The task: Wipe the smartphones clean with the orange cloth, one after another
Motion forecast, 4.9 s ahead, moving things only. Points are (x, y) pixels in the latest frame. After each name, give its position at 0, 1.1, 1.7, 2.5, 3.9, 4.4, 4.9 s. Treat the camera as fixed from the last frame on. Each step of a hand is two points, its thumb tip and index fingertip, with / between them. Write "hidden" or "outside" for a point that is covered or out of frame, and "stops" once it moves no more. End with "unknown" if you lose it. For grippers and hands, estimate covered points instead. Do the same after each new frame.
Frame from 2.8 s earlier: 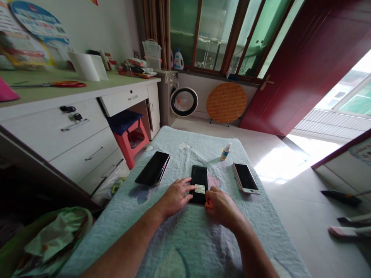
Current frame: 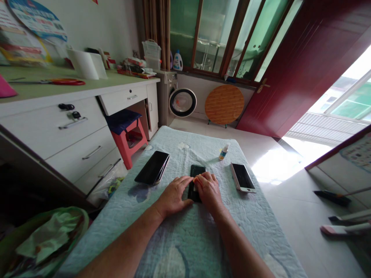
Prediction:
small orange cloth: (195, 181) (187, 195) (190, 168) (190, 167) (194, 169) (193, 162) (202, 164)
left hand: (193, 201)/(196, 179) (178, 186)/(188, 174) (195, 200)/(202, 193) (198, 201)/(202, 194) (196, 201)/(199, 198) (197, 202)/(202, 190) (199, 202)/(201, 190)
right hand: (196, 181)/(195, 184) (188, 198)/(185, 200) (191, 171)/(189, 175) (189, 170)/(189, 174) (195, 170)/(192, 172) (195, 163)/(193, 166) (204, 165)/(201, 167)

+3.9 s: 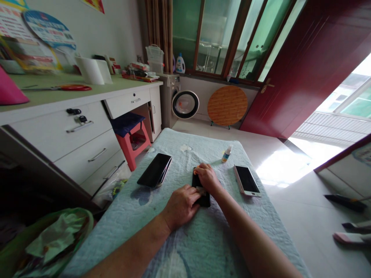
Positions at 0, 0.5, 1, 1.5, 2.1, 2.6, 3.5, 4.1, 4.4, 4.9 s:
small orange cloth: (196, 171) (195, 165) (204, 166) (195, 164) (207, 167) (208, 177) (205, 174) (195, 179) (198, 174) (206, 173)
left hand: (198, 205)/(202, 201) (199, 206)/(204, 193) (201, 206)/(204, 194) (201, 206)/(204, 192) (200, 206)/(203, 194) (201, 206)/(203, 193) (200, 206)/(203, 193) (201, 206)/(206, 193) (199, 206)/(205, 193) (199, 205)/(203, 193)
right hand: (197, 172)/(194, 175) (197, 166)/(195, 168) (207, 168)/(204, 169) (197, 166)/(195, 168) (209, 168)/(206, 170) (209, 177)/(208, 180) (207, 174)/(204, 176) (198, 182)/(192, 183) (199, 177)/(196, 180) (208, 177)/(203, 177)

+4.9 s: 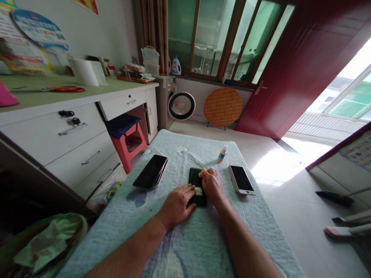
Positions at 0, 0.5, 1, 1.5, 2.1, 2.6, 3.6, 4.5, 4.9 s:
small orange cloth: (202, 173) (195, 178) (200, 171) (204, 171) (203, 180) (202, 169) (200, 167) (197, 167) (205, 168)
right hand: (204, 177)/(200, 177) (197, 180)/(193, 183) (203, 174)/(198, 174) (207, 173)/(203, 173) (204, 183)/(201, 182) (202, 174)/(198, 171) (201, 176)/(197, 169) (197, 176)/(194, 168) (206, 174)/(201, 172)

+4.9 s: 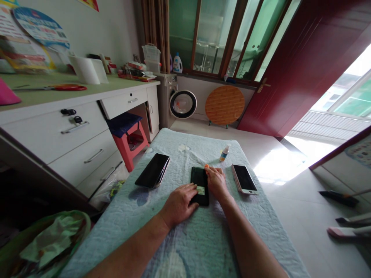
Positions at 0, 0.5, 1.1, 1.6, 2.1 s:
small orange cloth: (207, 168) (199, 165) (199, 165) (207, 169) (207, 192)
right hand: (208, 173)/(203, 171) (200, 167)/(196, 167) (201, 167)/(197, 167) (208, 170)/(205, 173) (208, 192)/(206, 198)

